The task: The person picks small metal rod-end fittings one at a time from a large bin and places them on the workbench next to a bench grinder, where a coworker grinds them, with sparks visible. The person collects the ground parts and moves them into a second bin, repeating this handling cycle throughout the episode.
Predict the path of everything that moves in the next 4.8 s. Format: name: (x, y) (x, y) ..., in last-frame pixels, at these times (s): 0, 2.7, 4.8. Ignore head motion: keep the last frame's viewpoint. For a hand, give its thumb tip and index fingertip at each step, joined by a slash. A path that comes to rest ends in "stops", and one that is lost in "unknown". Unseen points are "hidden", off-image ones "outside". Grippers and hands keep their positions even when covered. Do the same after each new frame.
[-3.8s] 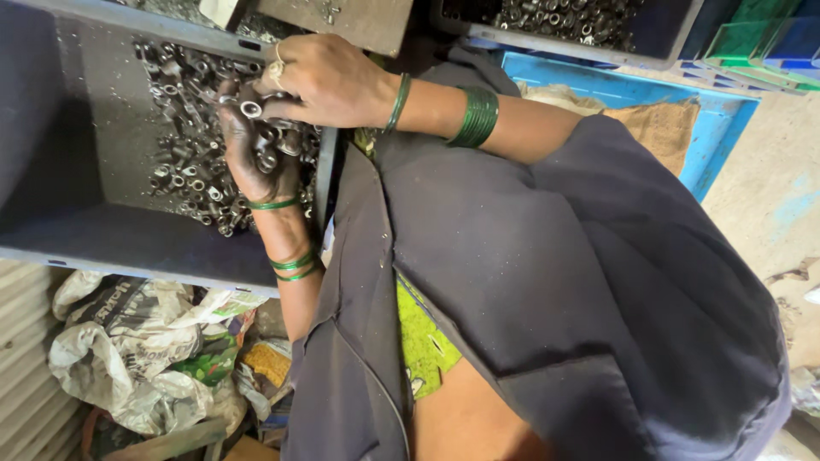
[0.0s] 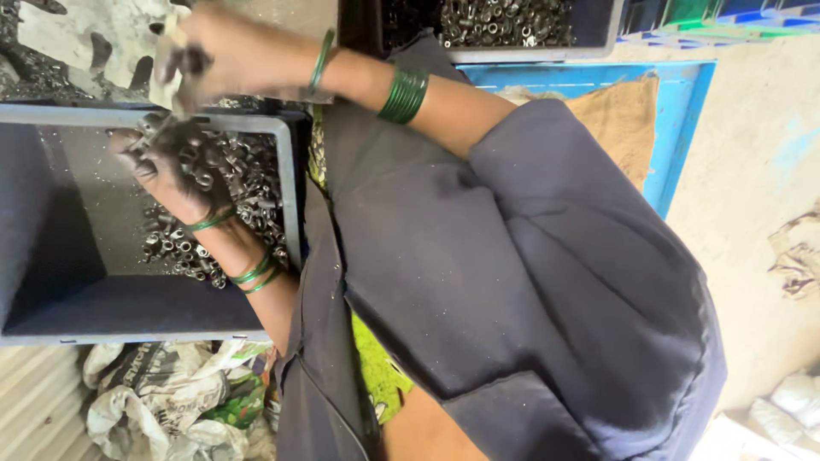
handful of metal rod-end fittings: (190, 156) (185, 141) (205, 126)
left hand: (152, 150)/(147, 135) (122, 150)/(131, 123) (168, 116)/(147, 96)
right hand: (179, 104)/(170, 78) outside unknown

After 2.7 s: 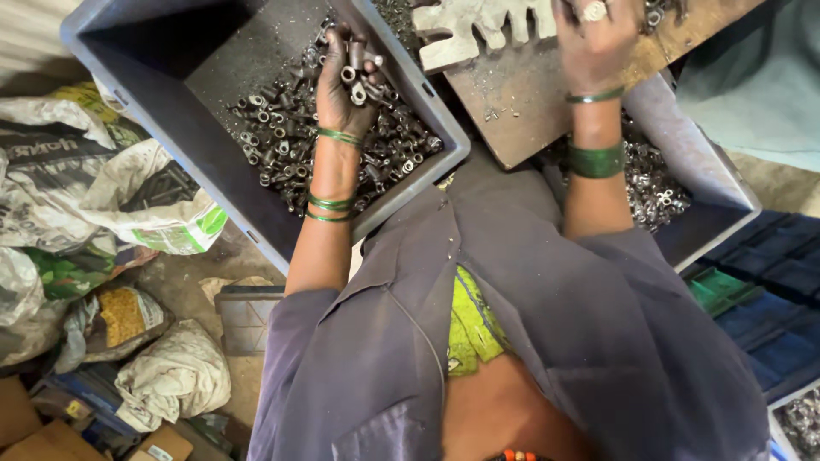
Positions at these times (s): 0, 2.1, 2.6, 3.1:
handful of metal rod-end fittings: (364, 77) (383, 82) (394, 76) (394, 64)
left hand: (326, 37)/(348, 30) (375, 54)/(372, 27) (401, 61)/(394, 36) (411, 67)/(395, 33)

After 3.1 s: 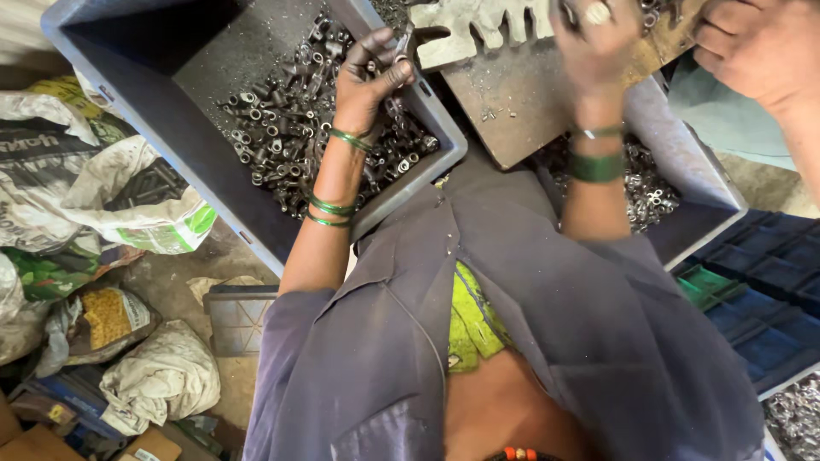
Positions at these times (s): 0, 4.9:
handful of metal rod-end fittings: (389, 61) (325, 81)
left hand: (407, 66)/(391, 31) (299, 53)/(307, 52)

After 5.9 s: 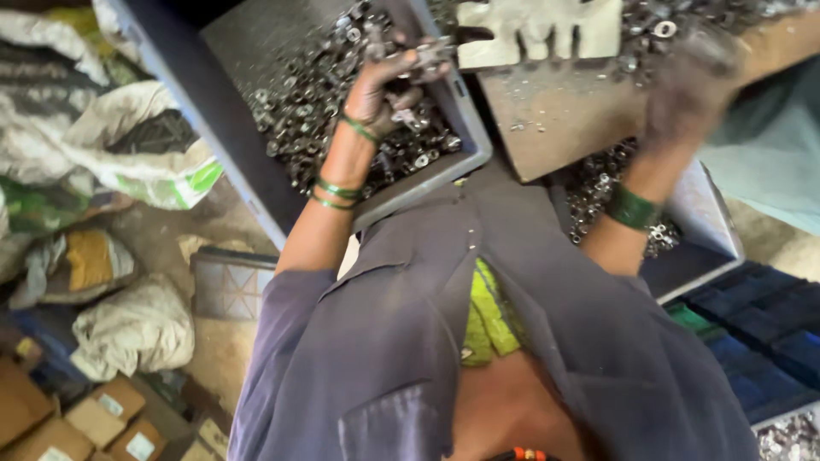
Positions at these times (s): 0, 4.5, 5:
handful of metal rod-end fittings: (407, 79) (383, 76) (385, 71)
left hand: (406, 57)/(401, 40) (355, 28)/(373, 8) (355, 19)/(385, 10)

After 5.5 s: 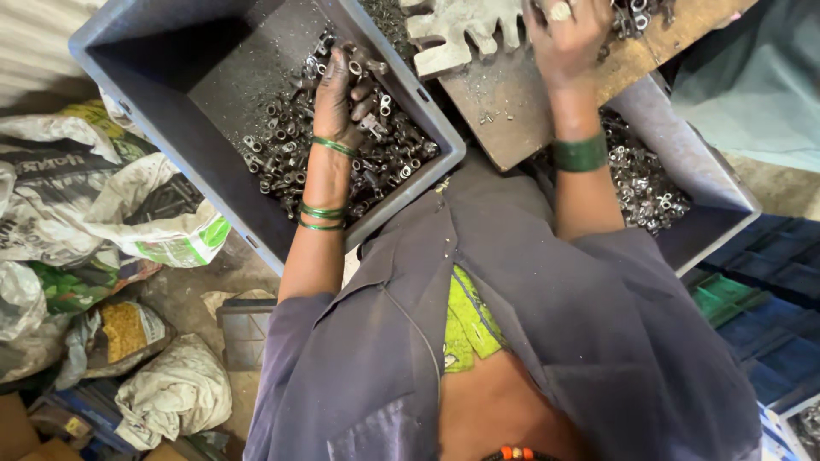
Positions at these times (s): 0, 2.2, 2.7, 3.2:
handful of metal rod-end fittings: (365, 92) (329, 58) (344, 63) (353, 62)
left hand: (334, 51)/(353, 51) (294, 60)/(322, 53) (315, 63)/(325, 42) (315, 53)/(336, 47)

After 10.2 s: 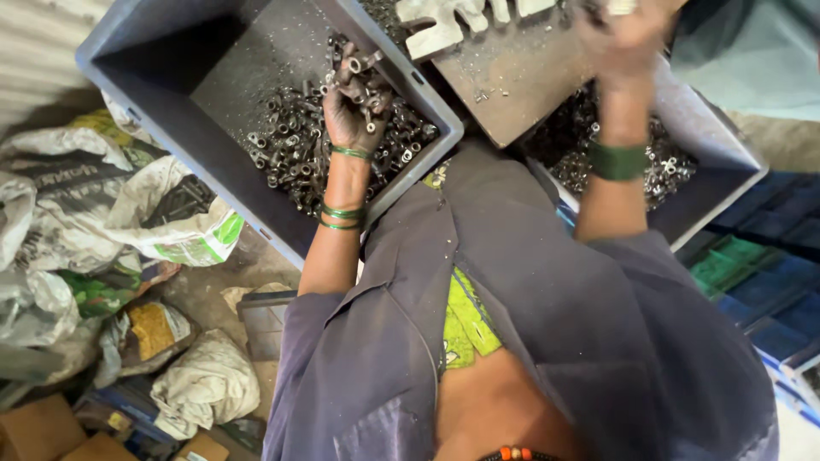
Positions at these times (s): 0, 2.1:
left hand: (341, 62)/(352, 35) (369, 56)/(373, 32)

